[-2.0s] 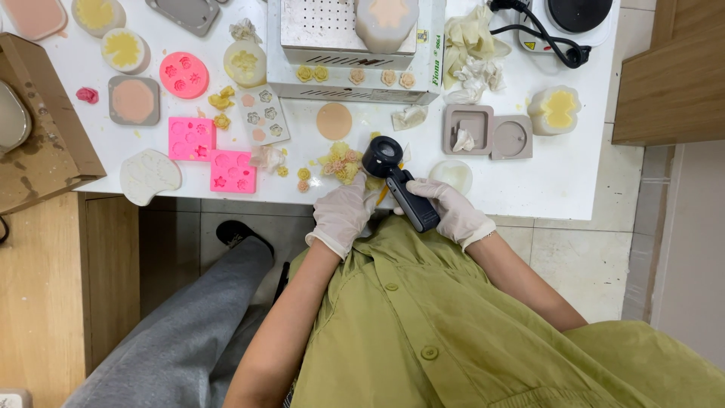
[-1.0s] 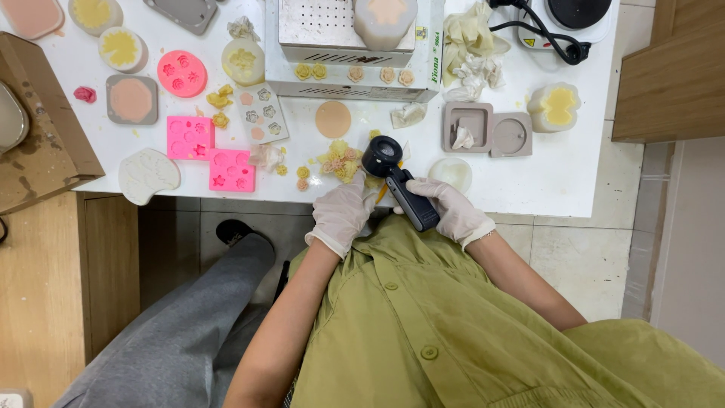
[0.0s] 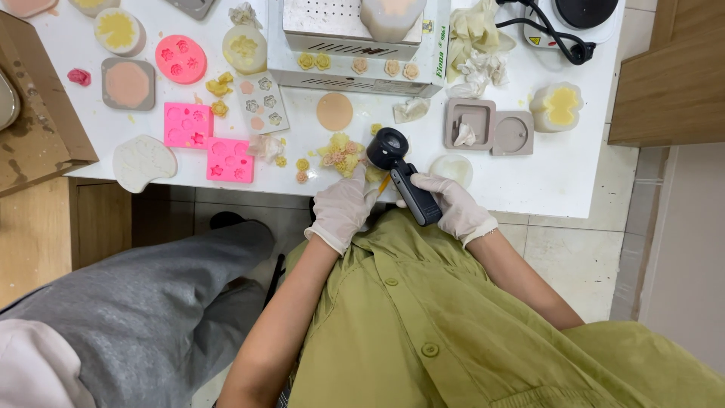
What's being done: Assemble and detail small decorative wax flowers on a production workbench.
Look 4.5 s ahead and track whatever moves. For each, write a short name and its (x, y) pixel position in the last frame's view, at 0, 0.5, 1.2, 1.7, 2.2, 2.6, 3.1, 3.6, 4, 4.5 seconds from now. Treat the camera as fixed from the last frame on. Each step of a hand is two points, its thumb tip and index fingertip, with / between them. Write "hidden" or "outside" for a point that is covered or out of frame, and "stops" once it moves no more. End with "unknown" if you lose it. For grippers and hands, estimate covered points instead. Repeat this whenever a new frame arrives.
black handheld fan: (401, 173) (401, 171) (406, 171) (411, 175) (413, 171) (433, 168) (423, 159) (425, 173) (438, 164) (439, 167)
small yellow wax rose: (302, 164) (302, 164) (302, 164) (302, 164) (302, 164) (302, 164) (302, 164) (302, 164) (316, 154) (343, 153)
small peach wax flower: (301, 177) (301, 177) (301, 177) (301, 177) (301, 177) (301, 177) (314, 172) stops
left hand: (376, 192)/(360, 163) (375, 191)/(359, 167) (334, 227)/(314, 235) (333, 220)/(315, 228) (325, 176)/(304, 163) (320, 172)/(306, 165) (325, 177)/(312, 165) (324, 170)/(305, 155) (326, 160)/(308, 152) (375, 151)/(375, 140)
right hand: (417, 177)/(405, 179) (419, 175)/(405, 177) (425, 178)/(414, 178) (426, 185)/(416, 185) (429, 185)/(416, 178) (447, 181)/(433, 174) (436, 174)/(425, 171) (441, 187)/(428, 180) (449, 178)/(442, 170) (441, 189)/(452, 169)

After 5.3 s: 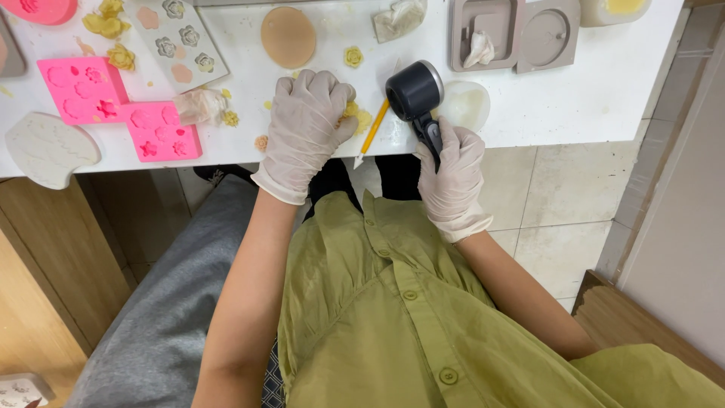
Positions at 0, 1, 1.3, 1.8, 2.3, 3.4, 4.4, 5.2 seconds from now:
small peach wax flower: (262, 144) (262, 144) (261, 145) (259, 148) (292, 121) hidden hidden hidden
left hand: (349, 120)/(346, 98) (348, 122)/(344, 96) (328, 127)/(316, 93) (271, 165)/(248, 135) (295, 128)/(289, 110) (327, 113)/(328, 103) (303, 130)/(292, 95) (329, 95)/(329, 93)
right hand: (421, 148)/(444, 117) (416, 157)/(458, 121) (432, 158)/(467, 124) (407, 146)/(404, 137) (391, 140)/(388, 133) (370, 118)/(363, 82) (358, 117)/(366, 81) (345, 119)/(360, 79)

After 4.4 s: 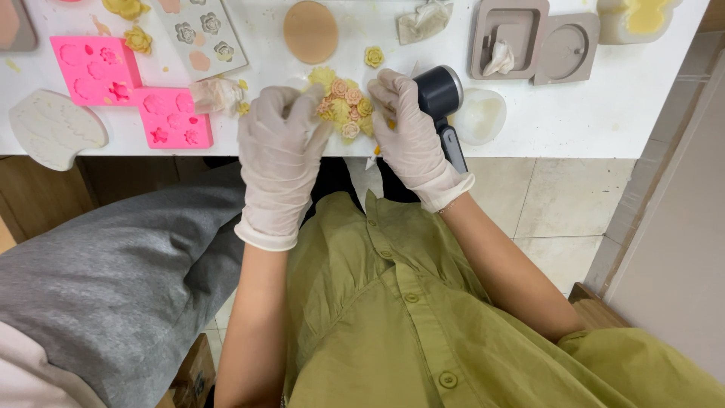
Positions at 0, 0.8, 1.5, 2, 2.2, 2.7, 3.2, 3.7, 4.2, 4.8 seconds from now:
left hand: (324, 125)/(316, 89) (349, 90)/(349, 89) (344, 108)/(359, 88) (342, 105)/(357, 93) (345, 104)/(357, 91) (344, 101)/(357, 90) (344, 90)/(351, 81) (343, 106)/(359, 70) (347, 98)/(347, 97) (266, 155)/(248, 136)
right hand: (376, 114)/(387, 78) (364, 116)/(382, 76) (360, 114)/(378, 72) (360, 116)/(380, 71) (357, 115)/(380, 70) (357, 116)/(381, 69) (358, 121)/(384, 71) (398, 137)/(408, 116) (403, 156)/(408, 138) (349, 122)/(363, 89)

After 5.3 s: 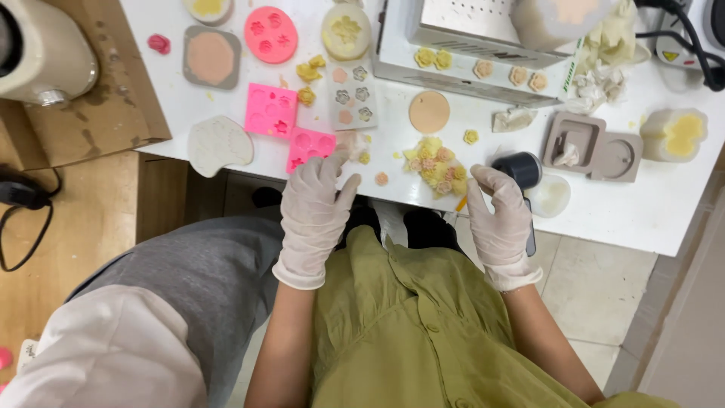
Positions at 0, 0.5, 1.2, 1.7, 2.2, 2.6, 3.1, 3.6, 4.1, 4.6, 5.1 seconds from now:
long gold spoon: hidden hidden outside outside outside outside (588, 182) (589, 202) (532, 187) (516, 170) (521, 167)
small yellow wax rose: (458, 172) hidden hidden hidden hidden hidden hidden hidden (378, 208) (371, 218) (391, 219)
left hand: (360, 179)/(346, 153) outside outside outside outside outside (440, 202)/(452, 179) (448, 204)/(460, 182) (420, 214)/(410, 186) (401, 218)/(393, 192) (418, 212)/(410, 190)
right hand: (470, 184)/(481, 174) (416, 154)/(422, 140) outside outside outside outside (693, 181)/(631, 181) (677, 208)/(628, 206) (588, 178)/(557, 178) (551, 150)/(527, 163) (554, 150)/(532, 162)

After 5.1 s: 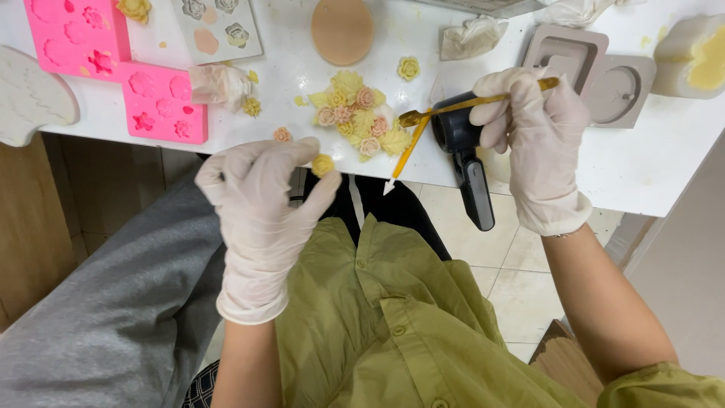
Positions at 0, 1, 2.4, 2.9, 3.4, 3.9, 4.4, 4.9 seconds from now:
long gold spoon: (473, 102) (597, 142) (554, 170) (529, 178) (477, 171) (472, 158) (472, 156) (528, 176)
small yellow wax rose: (323, 165) (392, 121) (397, 123) hidden hidden hidden hidden hidden
left hand: (331, 174)/(311, 149) (393, 135)/(394, 107) (397, 144)/(401, 106) (412, 118)/(416, 109) (401, 117)/(403, 116) stops
right hand: (520, 75)/(490, 93) (704, 154)/(644, 165) (641, 177)/(595, 183) (615, 184)/(563, 183) (541, 177)/(505, 168) (530, 164)/(498, 152) (524, 159)/(495, 151) (606, 193)/(555, 182)

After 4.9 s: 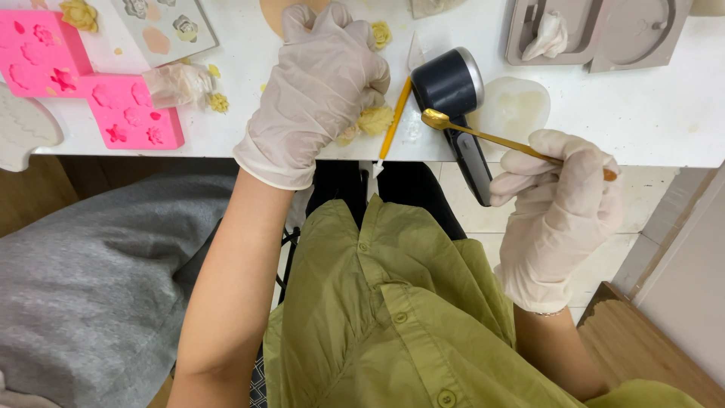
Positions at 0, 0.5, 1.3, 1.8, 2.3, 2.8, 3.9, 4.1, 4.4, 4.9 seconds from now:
black handheld fan: (455, 118) (455, 118) (455, 118) (450, 116) (487, 162) (506, 164) (438, 128) (436, 129) stops
long gold spoon: (510, 144) (529, 96) (450, 7) stops
right hand: (599, 156)/(543, 148) (620, 123)/(575, 124) outside (437, 154)/(479, 129) (495, 182)/(483, 159) (487, 192)/(475, 162) (425, 170)/(450, 128) (424, 170)/(448, 128) stops

